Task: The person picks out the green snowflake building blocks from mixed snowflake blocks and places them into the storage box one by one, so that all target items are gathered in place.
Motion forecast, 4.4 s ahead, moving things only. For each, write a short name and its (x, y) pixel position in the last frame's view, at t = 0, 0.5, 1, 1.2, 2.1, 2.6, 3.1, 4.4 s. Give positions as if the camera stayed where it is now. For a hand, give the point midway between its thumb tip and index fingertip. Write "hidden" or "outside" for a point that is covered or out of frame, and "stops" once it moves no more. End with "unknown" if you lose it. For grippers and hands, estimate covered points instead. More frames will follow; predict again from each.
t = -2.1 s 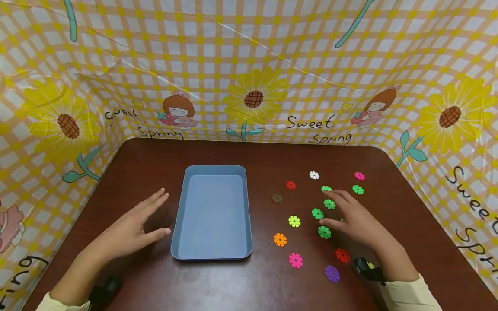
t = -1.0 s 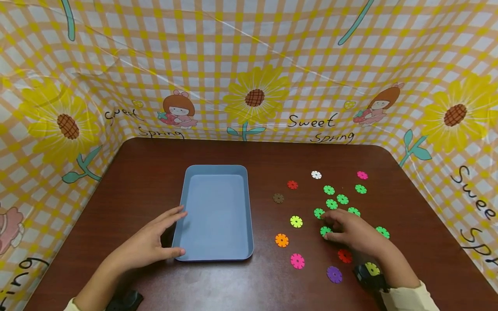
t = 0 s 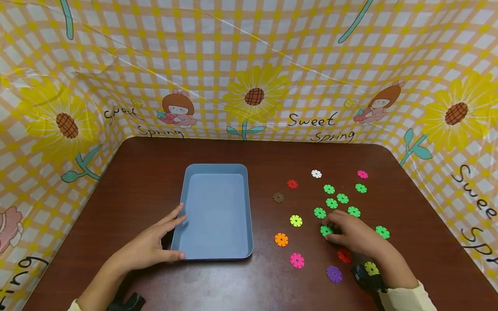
green snowflake block: (326, 231) (326, 231) (326, 232) (325, 231) (325, 230) (324, 230) (323, 228) (296, 200)
right hand: (334, 231) (336, 231) (336, 231) (334, 232) (335, 231) (335, 229) (332, 230) (307, 203)

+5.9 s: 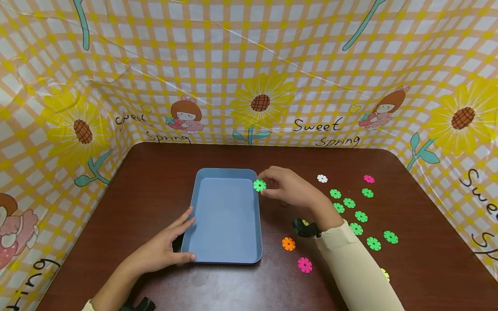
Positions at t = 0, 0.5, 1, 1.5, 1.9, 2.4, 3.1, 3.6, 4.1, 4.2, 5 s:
green snowflake block: (260, 185) (248, 180) (240, 178) (230, 177) (224, 177) (217, 177) (211, 179) (208, 182) (207, 184) stops
right hand: (272, 188) (261, 182) (253, 179) (244, 178) (238, 179) (232, 179) (225, 180) (222, 183) stops

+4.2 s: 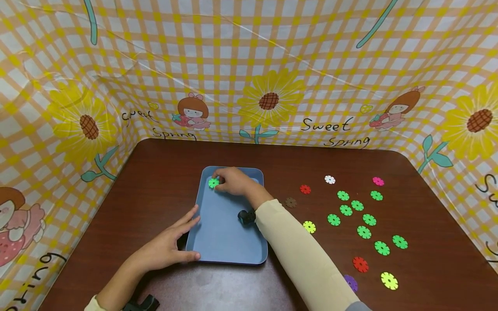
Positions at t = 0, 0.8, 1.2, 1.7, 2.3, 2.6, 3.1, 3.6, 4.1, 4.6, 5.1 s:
right hand: (227, 184) (228, 185) (228, 185) (228, 185) (229, 185) (229, 183) (233, 177) (245, 175) (263, 178) (283, 187) (313, 199)

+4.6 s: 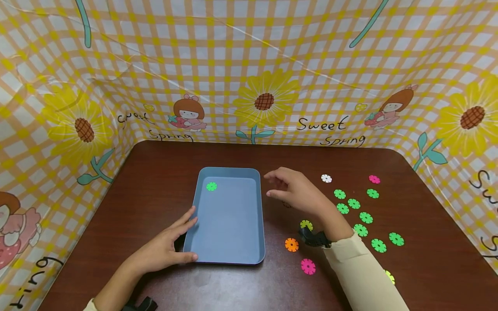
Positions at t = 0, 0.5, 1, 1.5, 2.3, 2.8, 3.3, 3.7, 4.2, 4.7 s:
right hand: (279, 187) (309, 198) (330, 204) (338, 211) (340, 218) stops

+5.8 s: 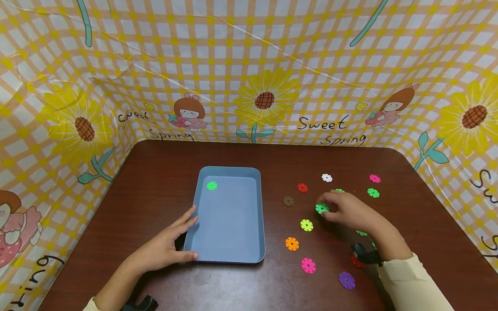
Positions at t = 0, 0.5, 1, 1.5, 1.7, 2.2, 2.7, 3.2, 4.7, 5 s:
green snowflake block: (321, 208) (304, 200) (286, 194) (273, 188) (268, 187) (257, 185) (246, 184) (236, 184) (213, 186) (210, 190)
right hand: (331, 210) (315, 201) (297, 196) (284, 190) (279, 188) (268, 186) (257, 185) (247, 185) (225, 187) (222, 191)

